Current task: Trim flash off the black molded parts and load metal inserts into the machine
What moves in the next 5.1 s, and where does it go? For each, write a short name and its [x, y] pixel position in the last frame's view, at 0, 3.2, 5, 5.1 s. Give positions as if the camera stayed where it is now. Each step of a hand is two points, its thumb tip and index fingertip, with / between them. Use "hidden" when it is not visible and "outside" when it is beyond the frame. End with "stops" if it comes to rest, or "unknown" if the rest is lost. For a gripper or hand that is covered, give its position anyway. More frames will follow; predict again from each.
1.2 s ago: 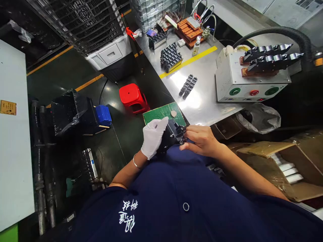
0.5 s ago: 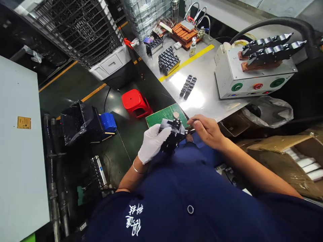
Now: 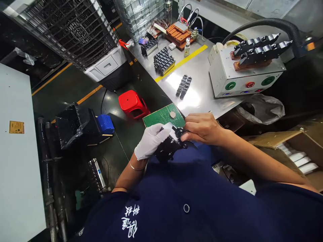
black molded plastic part: [170, 143] [179, 65] [190, 59] [190, 59]
thin metal trimming knife: [184, 132] [200, 106] [214, 106] [214, 106]
left hand: [170, 129]/[169, 134] [172, 72]/[167, 72] [243, 120]/[242, 117] [273, 127]/[273, 125]
right hand: [180, 139]/[191, 134] [199, 104]/[202, 107] [224, 115]/[222, 108] [230, 125]/[238, 114]

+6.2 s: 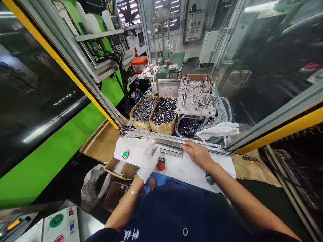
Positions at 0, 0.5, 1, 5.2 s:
right hand: [187, 148]/[179, 146] [186, 156]/[179, 156] [180, 152]/[176, 152] [145, 108]/[143, 109]

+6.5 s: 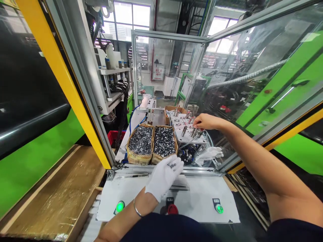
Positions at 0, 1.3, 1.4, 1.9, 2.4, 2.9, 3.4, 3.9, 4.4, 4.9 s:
handful of metal ring inserts: [172, 165] [167, 169] [165, 168] [166, 163] [165, 156] [161, 152] hidden hidden hidden hidden
left hand: [173, 157]/[174, 157] [168, 159]/[169, 154] [165, 158]/[166, 153] [161, 153]/[165, 152] [152, 147]/[164, 145] [152, 141]/[160, 139] [151, 144]/[144, 133] [148, 148]/[143, 140] [149, 150]/[145, 142] [151, 153]/[147, 144]
right hand: [195, 128]/[195, 130] [189, 115]/[191, 117] [189, 116]/[191, 118] [188, 117]/[192, 119] [171, 141]/[169, 141] [161, 150]/[163, 155] [180, 108]/[180, 111] [180, 113]/[180, 114] [190, 111]/[187, 111] [190, 114]/[186, 113]

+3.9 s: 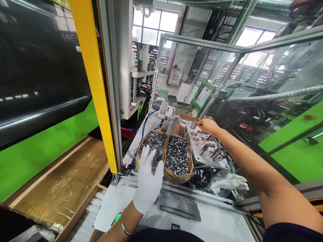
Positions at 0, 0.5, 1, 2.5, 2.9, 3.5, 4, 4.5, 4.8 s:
left hand: [161, 162]/[156, 151] [162, 165]/[158, 154] [164, 169]/[161, 157] [168, 156]/[170, 156] [172, 151]/[177, 152] [175, 155]/[179, 154] [175, 158]/[178, 155] stops
right hand: [199, 125]/[197, 127] [210, 125]/[206, 125] [210, 129]/[205, 127] [178, 150]/[174, 151] [177, 159]/[173, 163] [190, 133]/[190, 134] [197, 134]/[197, 136] [198, 126]/[199, 128] [202, 127]/[199, 128]

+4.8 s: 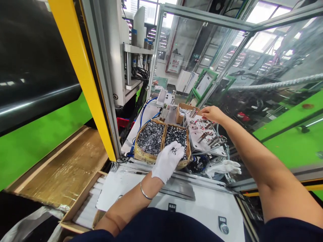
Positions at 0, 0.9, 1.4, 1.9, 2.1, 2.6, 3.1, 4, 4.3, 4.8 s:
handful of small dark metal inserts: [174, 151] [174, 151] [175, 148] [176, 151] [176, 152] [176, 156] [175, 157] [178, 156] [175, 158] [177, 159]
right hand: [201, 116]/[199, 116] [200, 119]/[195, 119] [189, 124]/[187, 124] [182, 149]/[180, 152] [191, 132]/[186, 133] [200, 126]/[196, 126] [199, 125]/[195, 124] [205, 125]/[200, 126] [205, 126]/[200, 126] [180, 152]/[181, 153]

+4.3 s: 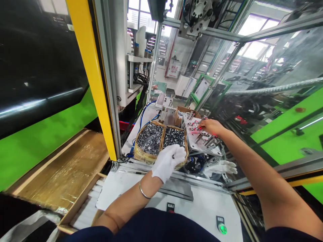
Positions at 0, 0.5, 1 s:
right hand: [202, 128]/[197, 128] [178, 151]/[179, 152] [209, 130]/[208, 133]

